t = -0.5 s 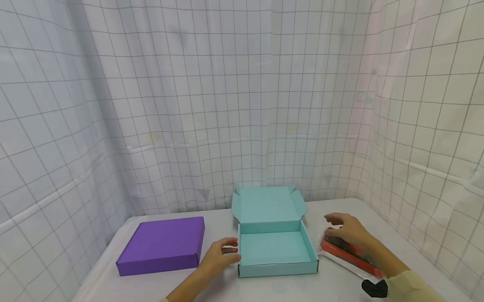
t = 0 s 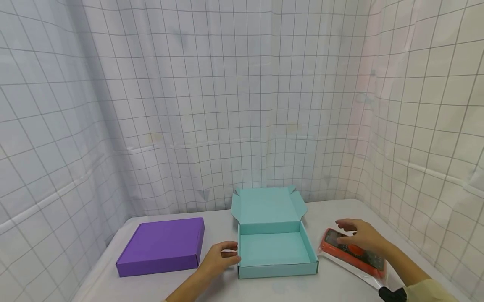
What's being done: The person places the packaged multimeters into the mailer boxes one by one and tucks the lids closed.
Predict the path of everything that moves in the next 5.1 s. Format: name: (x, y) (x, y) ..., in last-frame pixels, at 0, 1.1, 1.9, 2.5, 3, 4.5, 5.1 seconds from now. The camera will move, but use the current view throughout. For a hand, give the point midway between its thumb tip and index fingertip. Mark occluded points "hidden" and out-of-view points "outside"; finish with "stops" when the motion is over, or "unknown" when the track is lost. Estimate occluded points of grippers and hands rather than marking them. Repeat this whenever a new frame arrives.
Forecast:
orange multimeter in clear plastic bag: (353, 253) (351, 251) (350, 250) (348, 237) (336, 230) (287, 234) (278, 237)
right hand: (327, 231) (334, 245) (333, 244) (330, 233) (316, 226) (269, 230) (260, 235)

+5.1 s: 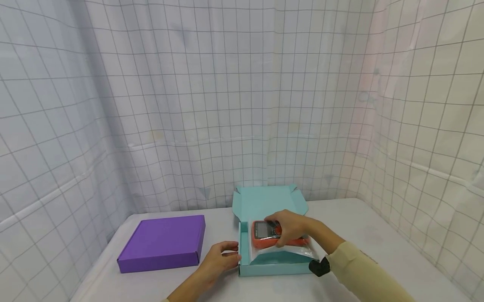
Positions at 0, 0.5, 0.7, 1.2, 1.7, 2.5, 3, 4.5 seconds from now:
orange multimeter in clear plastic bag: (279, 236) (277, 239) (276, 241) stops
left hand: (233, 251) (232, 251) (232, 251) (233, 251) (232, 250) (230, 239) (224, 219) (229, 206)
right hand: (261, 233) (260, 236) (259, 237) (259, 241) (258, 242) (263, 226) (269, 213) (294, 199)

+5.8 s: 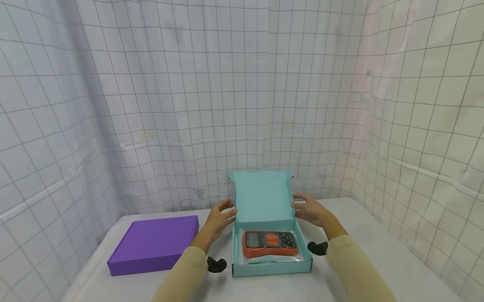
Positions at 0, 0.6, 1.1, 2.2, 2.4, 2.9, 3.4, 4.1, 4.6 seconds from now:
teal mailer box: (268, 231) (268, 227) (269, 227) (270, 229) (270, 231) (271, 235) (271, 238) (271, 239) (272, 244)
left hand: (227, 206) (228, 209) (228, 211) (230, 219) (230, 222) (230, 226) (228, 227) (222, 215) (226, 221)
right hand: (284, 201) (285, 203) (286, 205) (286, 212) (285, 216) (286, 220) (287, 222) (296, 216) (299, 222)

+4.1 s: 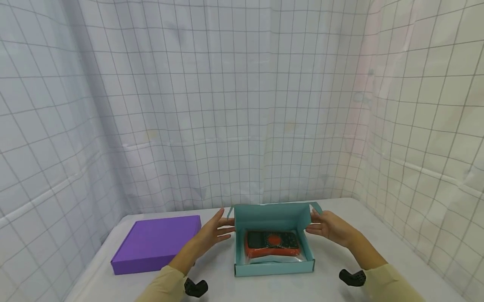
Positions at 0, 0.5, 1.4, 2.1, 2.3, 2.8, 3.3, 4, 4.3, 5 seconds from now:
teal mailer box: (273, 239) (274, 244) (274, 245) (274, 246) (273, 246) (274, 247) (274, 248) stops
left hand: (224, 215) (228, 221) (229, 229) (230, 234) (230, 235) (230, 240) (231, 244) (230, 248) (228, 255) (227, 274)
right hand: (298, 216) (301, 222) (301, 228) (300, 230) (298, 232) (296, 235) (294, 240) (281, 248) (274, 256) (274, 259)

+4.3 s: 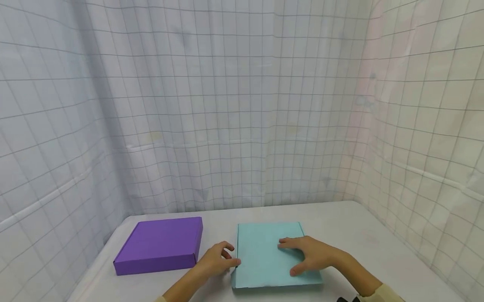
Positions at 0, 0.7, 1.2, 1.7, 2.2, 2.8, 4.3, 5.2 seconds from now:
left hand: (230, 256) (229, 275) (230, 277) (228, 274) (235, 255) (245, 264) stops
right hand: (275, 258) (275, 261) (275, 262) (276, 256) (296, 251) (308, 264) (307, 274) (306, 271)

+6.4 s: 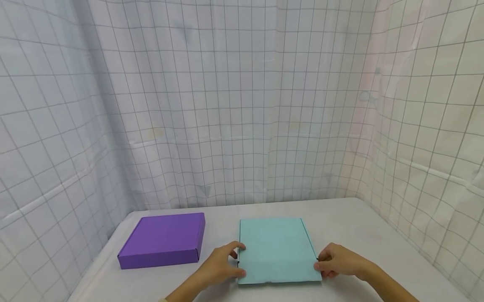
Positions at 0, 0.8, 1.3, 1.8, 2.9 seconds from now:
teal mailer box: (276, 249) (276, 248) (276, 248) (277, 247) (279, 237)
right hand: (309, 268) (304, 260) (303, 260) (302, 261) (304, 250)

